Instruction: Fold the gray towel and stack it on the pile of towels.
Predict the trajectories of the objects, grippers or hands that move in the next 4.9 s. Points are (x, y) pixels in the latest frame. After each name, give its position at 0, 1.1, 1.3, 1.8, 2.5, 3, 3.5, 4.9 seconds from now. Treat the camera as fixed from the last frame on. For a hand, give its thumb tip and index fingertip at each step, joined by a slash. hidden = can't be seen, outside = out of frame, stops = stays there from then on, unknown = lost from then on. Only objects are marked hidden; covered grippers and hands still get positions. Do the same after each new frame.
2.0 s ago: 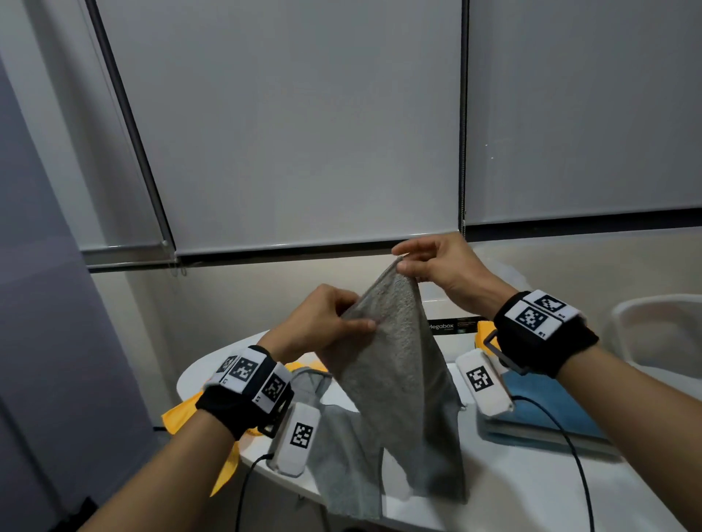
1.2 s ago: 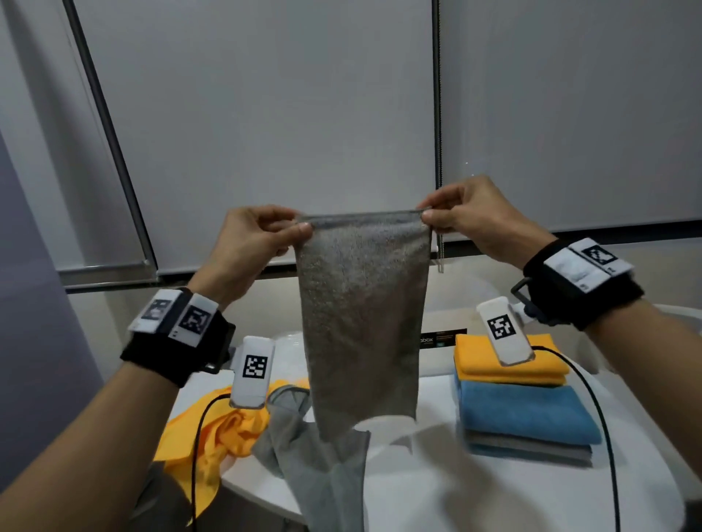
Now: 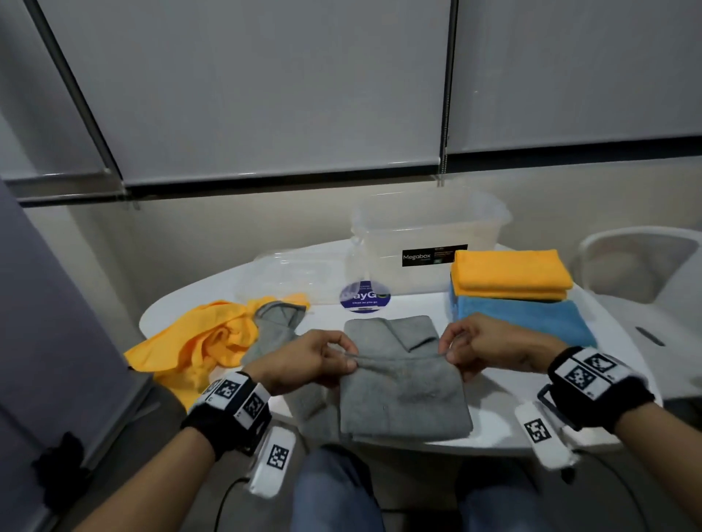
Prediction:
gray towel: (399, 378) (396, 359) (394, 359) (399, 360) (399, 357) (386, 354) stops
left hand: (355, 366)/(354, 362) (351, 323)/(345, 324) (347, 322)/(342, 320) (380, 370)/(384, 357) (358, 404)/(376, 370) (355, 365)/(358, 366) (350, 337)/(341, 337) (346, 333)/(341, 334)
right hand: (454, 360)/(447, 357) (427, 314)/(426, 315) (425, 319)/(425, 315) (420, 341)/(415, 334) (428, 341)/(428, 345) (413, 373)/(425, 375) (418, 340)/(426, 339) (428, 339)/(435, 335)

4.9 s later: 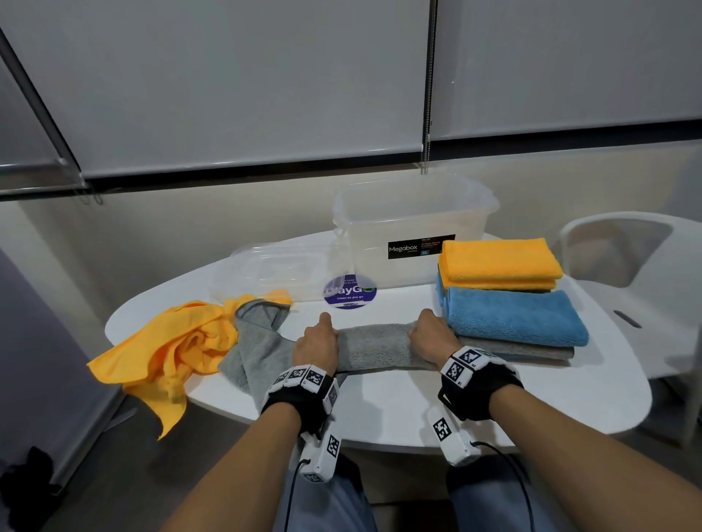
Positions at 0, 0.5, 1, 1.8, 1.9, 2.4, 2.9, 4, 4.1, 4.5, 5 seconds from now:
gray towel: (376, 347) (377, 347) (376, 317) (554, 296) (551, 300) (548, 306) (559, 298) (545, 311) (540, 313) (534, 310) (523, 308)
left hand: (331, 329)/(326, 331) (333, 329)/(321, 333) (335, 284)/(323, 303) (472, 277)/(466, 273) (473, 290)/(464, 278) (462, 290)/(447, 291) (534, 313)/(515, 302) (492, 310)/(478, 324) (491, 310)/(482, 317) (490, 317)/(485, 312) (394, 274)/(400, 277)
right hand: (416, 332)/(423, 328) (423, 336)/(425, 330) (413, 306)/(419, 309) (567, 282)/(570, 288) (562, 291)/(562, 292) (559, 300)/(573, 297) (567, 287)/(573, 285) (530, 307)/(530, 309) (528, 310)/(529, 311) (526, 311)/(528, 310) (424, 297)/(427, 301)

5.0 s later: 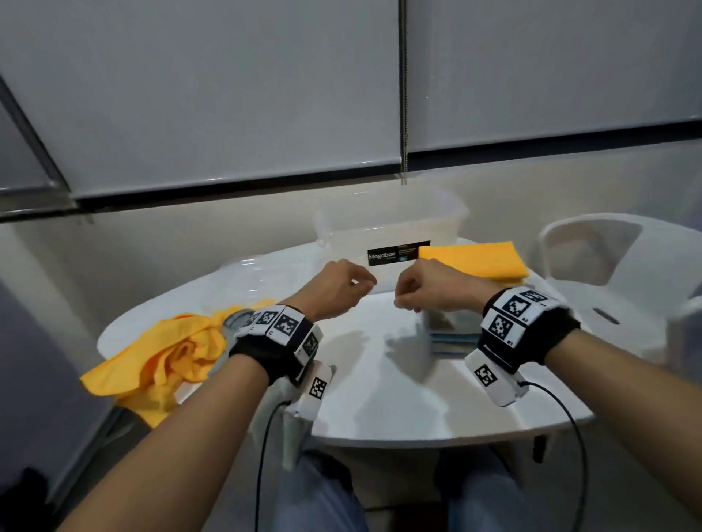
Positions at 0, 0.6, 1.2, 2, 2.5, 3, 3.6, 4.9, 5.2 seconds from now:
gray towel: (241, 327) (277, 388) (284, 302) (322, 267) (270, 193) (295, 285) (324, 397) (316, 406) (321, 400)
left hand: (369, 281)/(376, 284) (261, 380)/(267, 375) (292, 262)/(282, 261) (176, 214)/(179, 218) (46, 94)/(61, 96) (145, 198)/(153, 198) (208, 387)/(208, 387) (208, 402)/(204, 410) (217, 390)/(207, 372)
right hand: (398, 301)/(401, 305) (310, 382)/(320, 362) (307, 233)/(312, 224) (409, 154)/(417, 159) (414, 62)/(413, 77) (396, 168)/(397, 175) (426, 327)/(436, 335) (385, 329)/(399, 325) (386, 328)/(396, 329)

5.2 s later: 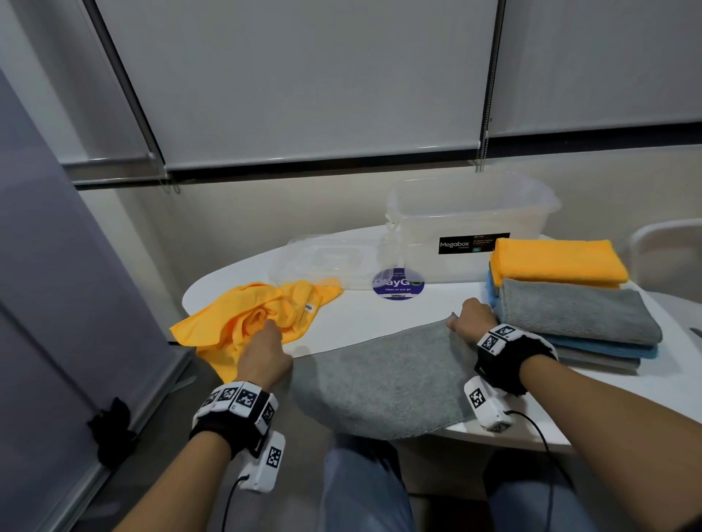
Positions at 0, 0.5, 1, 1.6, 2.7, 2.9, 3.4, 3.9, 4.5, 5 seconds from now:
gray towel: (384, 381) (403, 364) (355, 314) (377, 242) (396, 233) (405, 344) (407, 345) (410, 342) stops
left hand: (285, 356)/(278, 339) (394, 307)/(406, 264) (341, 216)/(350, 183) (312, 139)/(309, 131) (322, 218)/(318, 210) (341, 338)/(339, 331) (361, 307)/(348, 300) (363, 305)/(349, 302) (364, 302)/(347, 298) (381, 380)/(383, 361)
right hand: (452, 319)/(462, 322) (388, 290)/(406, 271) (414, 255)/(423, 261) (433, 125)/(427, 131) (446, 185)/(451, 184) (445, 311)/(448, 308) (441, 299)/(451, 312) (450, 302)/(456, 308) (455, 298)/(460, 305) (436, 372)/(438, 361)

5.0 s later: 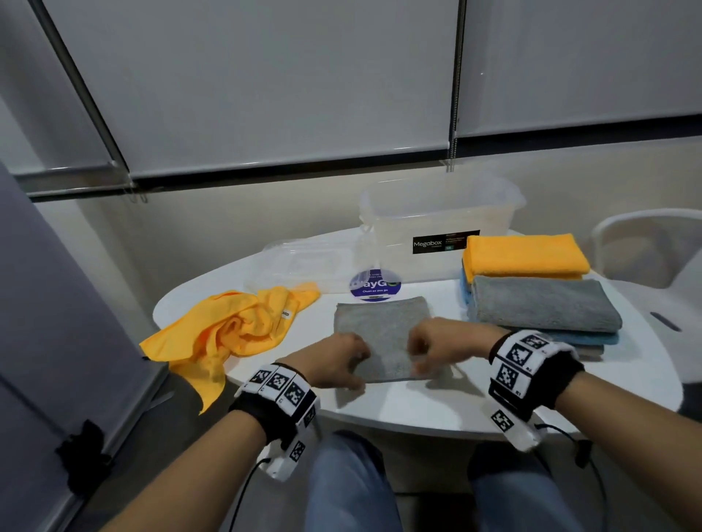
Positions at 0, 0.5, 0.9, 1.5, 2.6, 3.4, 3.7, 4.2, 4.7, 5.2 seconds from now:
gray towel: (386, 339) (388, 350) (383, 329) (388, 334) (400, 326) (630, 234) (648, 194) (609, 212) (603, 211) (579, 224)
left hand: (359, 384)/(362, 364) (342, 358)/(343, 363) (342, 318)/(339, 321) (345, 319)/(339, 327) (339, 328)/(338, 327) (474, 236)/(473, 233) (499, 221)/(493, 217) (487, 260)/(491, 253) (538, 251)/(530, 257) (522, 255)/(522, 257)
right hand: (413, 372)/(415, 360) (420, 350)/(433, 356) (410, 329)/(413, 323) (419, 319)/(428, 326) (423, 315)/(425, 314) (584, 231)/(600, 234) (599, 235)/(612, 222) (564, 249)/(580, 249) (560, 234)/(559, 233) (551, 269)/(545, 264)

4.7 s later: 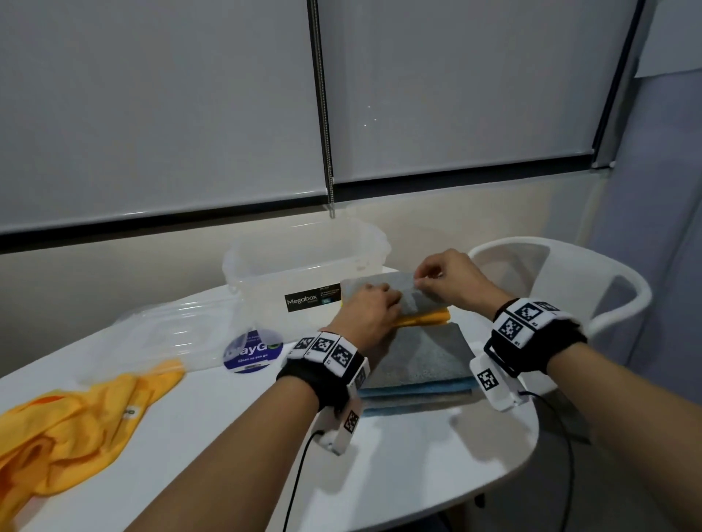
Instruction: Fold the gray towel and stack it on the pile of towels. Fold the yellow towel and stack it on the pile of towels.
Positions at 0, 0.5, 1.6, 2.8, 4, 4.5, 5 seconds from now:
gray towel: (401, 294) (394, 301) (287, 342) stops
yellow towel: (49, 439) (49, 439) (85, 430) (206, 328) (231, 367) (261, 325) (194, 290)
left hand: (400, 302)/(396, 307) (388, 306)/(391, 306) outside outside (108, 254)/(109, 256) outside outside
right hand: (417, 282)/(416, 281) (418, 315)/(413, 309) (196, 453)/(209, 453) (125, 244)/(136, 248) (109, 236)/(103, 235) (240, 189)/(237, 196) (237, 136)/(250, 147)

